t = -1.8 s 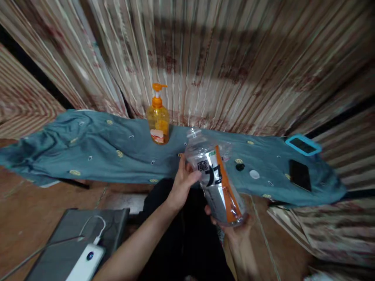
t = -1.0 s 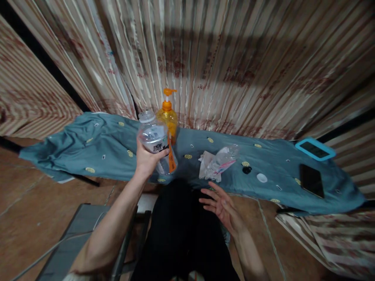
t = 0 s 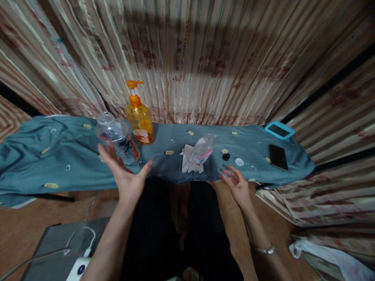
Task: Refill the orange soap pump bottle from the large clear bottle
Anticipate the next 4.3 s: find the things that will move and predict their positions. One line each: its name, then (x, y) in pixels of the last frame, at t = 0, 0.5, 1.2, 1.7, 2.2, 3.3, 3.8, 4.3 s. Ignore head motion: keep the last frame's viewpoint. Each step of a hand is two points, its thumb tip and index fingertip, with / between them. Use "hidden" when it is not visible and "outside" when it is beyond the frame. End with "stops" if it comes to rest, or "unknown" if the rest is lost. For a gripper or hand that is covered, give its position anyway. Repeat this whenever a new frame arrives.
black bottle cap: (226, 157) (224, 158) (214, 135) (212, 136) (211, 136) (212, 136) (210, 134) (208, 134)
left hand: (157, 162)/(105, 142) (208, 161)/(190, 132) (205, 160)/(192, 136) (205, 161)/(193, 137) (205, 161)/(193, 137) (205, 160)/(193, 137) stops
right hand: (223, 173)/(225, 166) (216, 158)/(219, 153) (216, 141)/(206, 135) (208, 140)/(214, 139) (210, 142)/(208, 136) (208, 141)/(210, 138) (204, 139)/(214, 138) (201, 138)/(207, 137)

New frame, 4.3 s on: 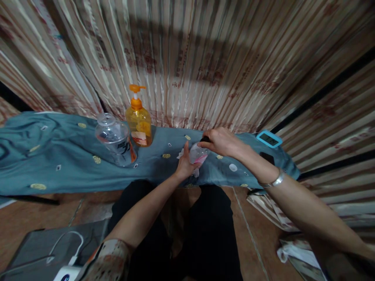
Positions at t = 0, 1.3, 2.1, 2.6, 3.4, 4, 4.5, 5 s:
small clear bottle with pink label: (198, 155) (182, 150) (183, 149) (190, 147) stops
black bottle cap: (206, 140) (183, 128) (188, 135) (193, 135) (196, 137) (193, 134) (197, 135) (197, 134)
white tissue: (181, 156) (190, 164) (182, 137) (196, 138) (193, 137) (200, 137) (202, 138) (204, 140)
left hand: (200, 165)/(188, 140) (186, 154)/(168, 135) (188, 158)/(173, 138) (193, 165)/(176, 142) (192, 159)/(186, 138) (192, 156)/(187, 145) (192, 158)/(186, 142) (189, 149)/(187, 141)
right hand: (198, 143)/(204, 142) (190, 159)/(192, 157) (184, 138)/(186, 134) (184, 148)/(193, 135) (189, 150)/(193, 137) (184, 156)/(197, 139) (200, 150)/(202, 137) (185, 157)/(197, 142)

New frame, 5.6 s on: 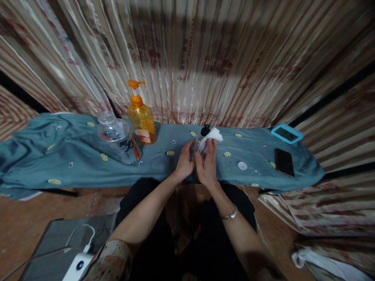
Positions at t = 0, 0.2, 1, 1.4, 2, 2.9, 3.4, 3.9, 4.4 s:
small clear bottle with pink label: (200, 146) (201, 146) (203, 143) (202, 145) (195, 149) (193, 148) (191, 147) (167, 134) (180, 139)
black bottle cap: (206, 130) (206, 130) (207, 129) (204, 133) (197, 132) (200, 132) (192, 133) (160, 111) (176, 117)
white tissue: (213, 136) (213, 135) (198, 129) (205, 160) (194, 168) (203, 139) (194, 160) (193, 157) (189, 166)
left hand: (198, 156)/(196, 143) (204, 153)/(198, 137) (209, 154)/(199, 136) (208, 154)/(199, 138) (203, 153)/(187, 136) (195, 160)/(185, 139) (193, 156)/(187, 142) (176, 139)/(162, 129) (188, 145)/(177, 134)
right hand: (197, 154)/(206, 138) (209, 146)/(208, 139) (206, 127)/(203, 127) (207, 141)/(202, 140) (189, 152)/(186, 151) (199, 150)/(201, 137) (192, 156)/(193, 150) (197, 146)/(197, 144) (178, 159)/(192, 137)

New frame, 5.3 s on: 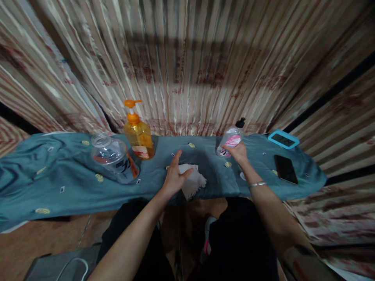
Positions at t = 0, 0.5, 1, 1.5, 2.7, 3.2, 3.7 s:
orange soap bottle: (139, 140) (139, 140) (139, 140) (139, 140) (140, 139) (165, 143) (184, 155)
orange pump head: (132, 112) (132, 112) (132, 112) (132, 112) (132, 113) (168, 114) (190, 130)
left hand: (191, 168)/(182, 150) (187, 169)/(182, 153) (175, 174)/(181, 166) (180, 165)/(185, 165) (161, 161)/(144, 152) (178, 161)/(150, 142) (194, 170)/(170, 144)
right hand: (226, 141)/(229, 138) (227, 140)/(229, 139) (227, 149)/(228, 146) (192, 172)/(193, 165) (138, 130)/(145, 120) (163, 135)/(167, 132) (182, 133)/(186, 129)

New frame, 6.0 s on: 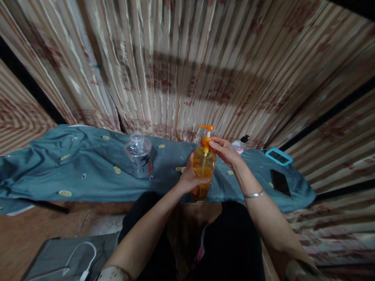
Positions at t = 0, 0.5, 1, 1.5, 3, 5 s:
orange soap bottle: (203, 168) (201, 165) (199, 163) (200, 162) (195, 160) hidden
orange pump head: (208, 135) (207, 134) (207, 133) (223, 119) (212, 155) (218, 167)
left hand: (212, 180)/(200, 151) (209, 177)/(195, 149) (206, 175)/(189, 148) (205, 175)/(189, 148) (201, 173)/(183, 147) unknown
right hand: (205, 140)/(202, 141) (203, 137)/(200, 137) (202, 138)/(199, 137) (213, 125)/(212, 125) (205, 157)/(205, 152) (136, 163)/(140, 159)

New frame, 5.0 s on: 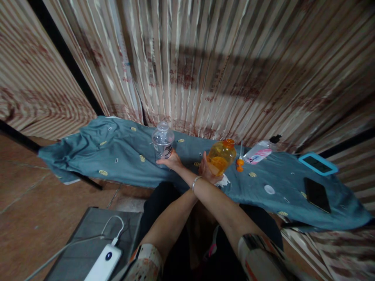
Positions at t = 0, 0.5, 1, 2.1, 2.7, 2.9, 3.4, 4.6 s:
large clear bottle with silver and orange label: (163, 144) (179, 139) (279, 191) (259, 181) (266, 175) (266, 172) (271, 174) (279, 174)
right hand: (159, 152)/(162, 149) (157, 166)/(162, 157) (252, 218)/(246, 200) (253, 200)/(264, 183) (264, 199)/(274, 178) (267, 197)/(278, 172) (272, 199)/(290, 166) (291, 199)/(298, 163)

